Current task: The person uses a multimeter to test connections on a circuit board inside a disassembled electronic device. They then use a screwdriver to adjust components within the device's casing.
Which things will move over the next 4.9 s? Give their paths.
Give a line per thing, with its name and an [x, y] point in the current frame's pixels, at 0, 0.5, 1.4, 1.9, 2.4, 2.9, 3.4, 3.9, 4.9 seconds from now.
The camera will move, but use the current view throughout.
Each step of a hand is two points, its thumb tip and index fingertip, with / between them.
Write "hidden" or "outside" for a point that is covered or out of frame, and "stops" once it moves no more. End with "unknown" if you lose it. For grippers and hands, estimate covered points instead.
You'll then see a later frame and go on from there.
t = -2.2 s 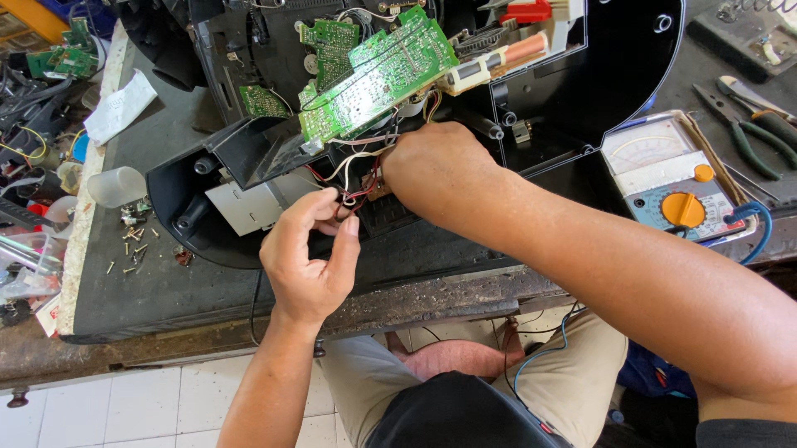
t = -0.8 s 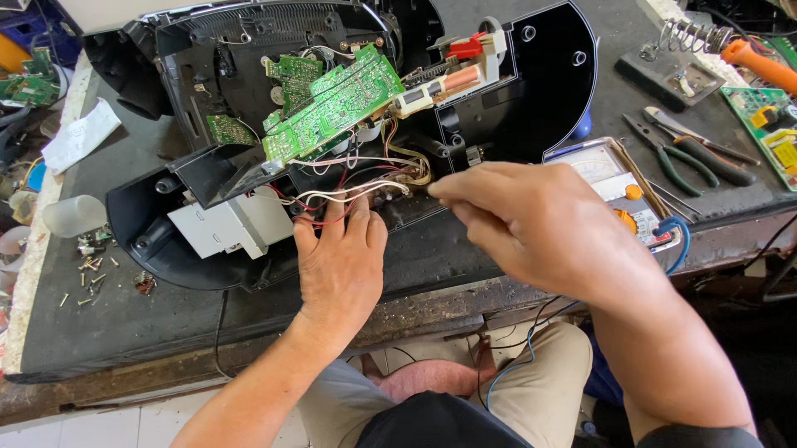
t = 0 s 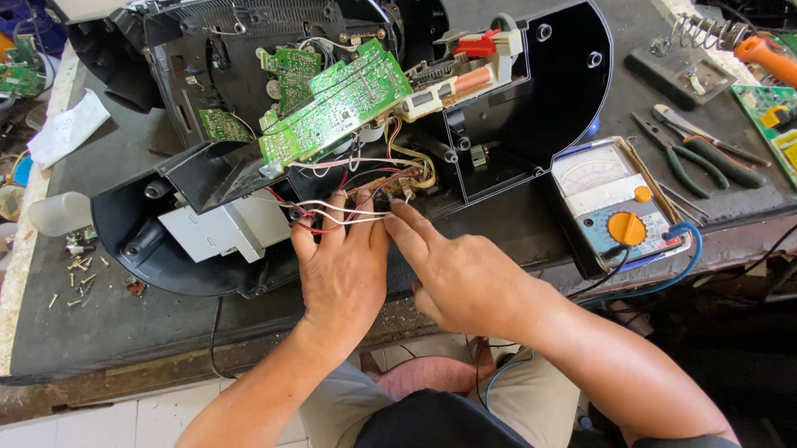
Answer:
blue-handled screwdriver: [593, 124] [593, 124] [604, 97] [677, 37] [792, 241] [531, 143] [698, 226] [718, 332] [680, 314]
small brown circuit board: [374, 192] [387, 182] [383, 186] [372, 191] stops
small metal screw: hidden hidden hidden hidden hidden hidden [475, 192] [475, 278] [480, 303]
left hand: [371, 236]/[381, 215] [372, 229]/[381, 212] [385, 244]/[386, 212] [407, 297]/[395, 267] [427, 296]/[428, 289] [424, 286]/[426, 281] [442, 263]/[445, 224] [440, 272]/[449, 260] [460, 309]/[468, 304]
right hand: [426, 288]/[393, 217] [401, 283]/[392, 208] [590, 120]/[594, 98] [707, 46]/[702, 30] outside/[777, 220] [511, 154]/[556, 106] [749, 273]/outside outside [755, 322]/outside

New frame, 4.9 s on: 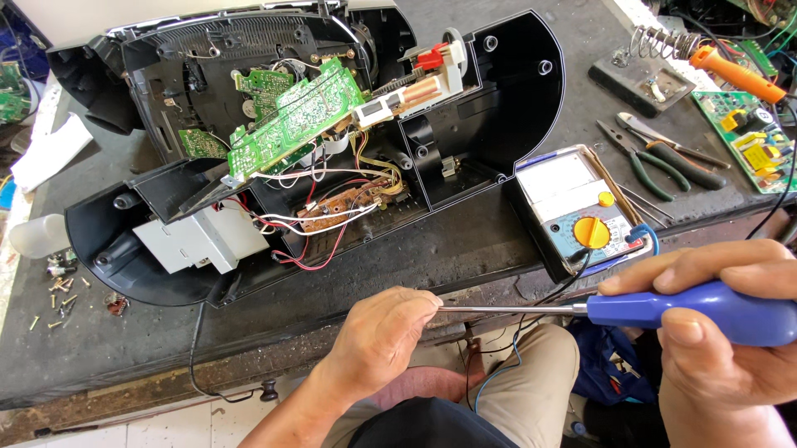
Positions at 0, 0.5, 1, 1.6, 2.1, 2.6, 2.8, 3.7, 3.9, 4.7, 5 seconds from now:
blue-handled screwdriver: [616, 310] [598, 305] [604, 301] [618, 310] [594, 335] [575, 283] [508, 253] [457, 225] [455, 225] [406, 241] [405, 243]
small brown circuit board: [344, 204] [344, 204] [344, 204] [344, 204] [344, 204] [344, 204] [344, 204] [341, 196] [340, 197] [324, 206] [324, 206]
small metal screw: [440, 307] [446, 320] [436, 318] [425, 324] [426, 319] [394, 221] [379, 206] [353, 193] [353, 194] [338, 196] [344, 200]
left hand: [426, 314]/[432, 309] [436, 317]/[442, 311] [434, 318]/[434, 314] [432, 329]/[423, 315] [428, 322]/[419, 314] [387, 256]/[371, 239] [386, 253]/[373, 228] [364, 236]/[373, 229] [364, 236]/[372, 230] [253, 281]/[272, 285] [321, 277]/[321, 253]
right hand: [685, 315]/[736, 279] [633, 324]/[698, 261] [651, 335]/[706, 262] [682, 343]/[735, 267] [639, 382]/[643, 303] [613, 333]/[672, 292] [527, 292]/[579, 270] [471, 251]/[501, 229] [468, 254]/[494, 239] [429, 295]/[429, 257] [445, 283]/[414, 274]

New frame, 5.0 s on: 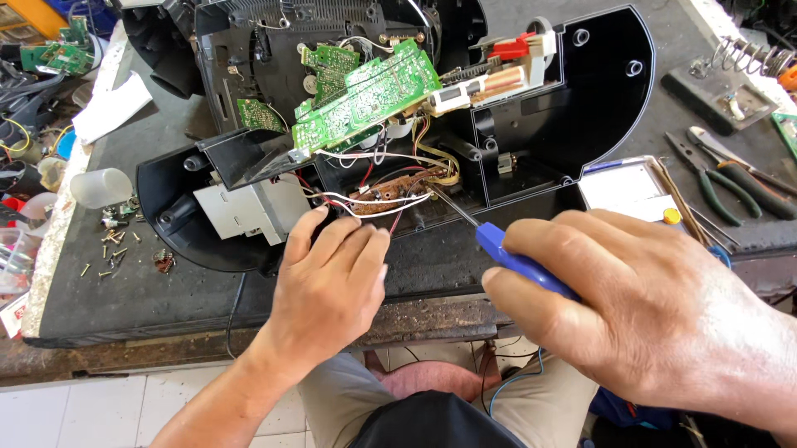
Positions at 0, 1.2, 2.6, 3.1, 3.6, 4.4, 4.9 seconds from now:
blue-handled screwdriver: [491, 238] [481, 251] [490, 249] [484, 258] [485, 252] [485, 254] [478, 267]
left hand: [377, 260]/[381, 237] [383, 240]/[387, 211] [387, 244]/[388, 210] [388, 244]/[390, 212] stops
right hand: [529, 284]/[499, 271] [479, 325]/[495, 274] [496, 318]/[512, 276] [526, 302]/[499, 299] [508, 312]/[494, 285] [471, 334]/[501, 268] [525, 303]/[500, 307]

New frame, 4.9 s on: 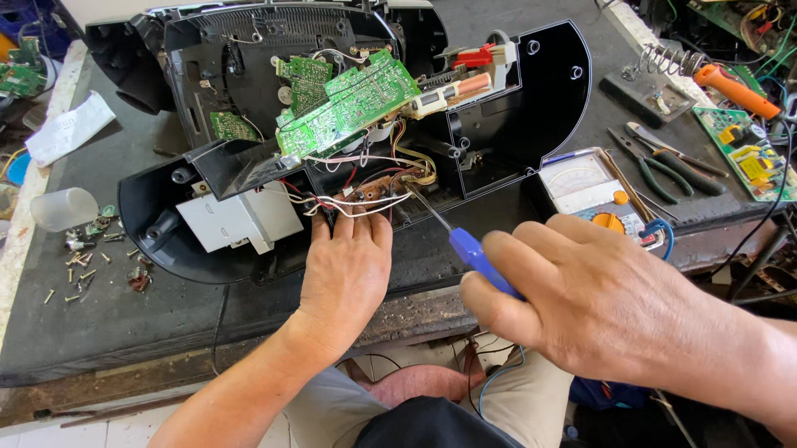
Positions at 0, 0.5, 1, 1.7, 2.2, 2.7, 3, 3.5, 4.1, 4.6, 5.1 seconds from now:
blue-handled screwdriver: [463, 244] [484, 243] [728, 311] [539, 284] [517, 264] [498, 265] [515, 217] [546, 172] [573, 133] [577, 156] hidden
long green circuit board: [347, 106] [347, 106] [347, 104] [345, 91] [338, 106] [390, 179] [378, 185] [378, 185] [378, 185] [371, 214] [369, 254]
black radio casing half: [377, 154] [377, 154] [377, 154] [377, 154] [377, 154] [377, 154] [377, 154] [369, 158] [370, 149] [362, 161] [353, 179]
left hand: [373, 243]/[372, 217] [371, 241]/[373, 219] [310, 99]/[292, 81] [355, 157]/[306, 62] [357, 169]/[291, 59] [388, 213]/[379, 150] [285, 200]/[190, 157] [144, 205]/[118, 185] [115, 202]/[138, 174] [125, 227]/[115, 193] [134, 270]/[103, 223]
right hand: [507, 272]/[486, 277] [547, 268]/[537, 285] [763, 268]/[796, 233] [507, 247]/[513, 229] [475, 215]/[475, 201] [458, 202]/[457, 171] [483, 207]/[487, 174] unknown

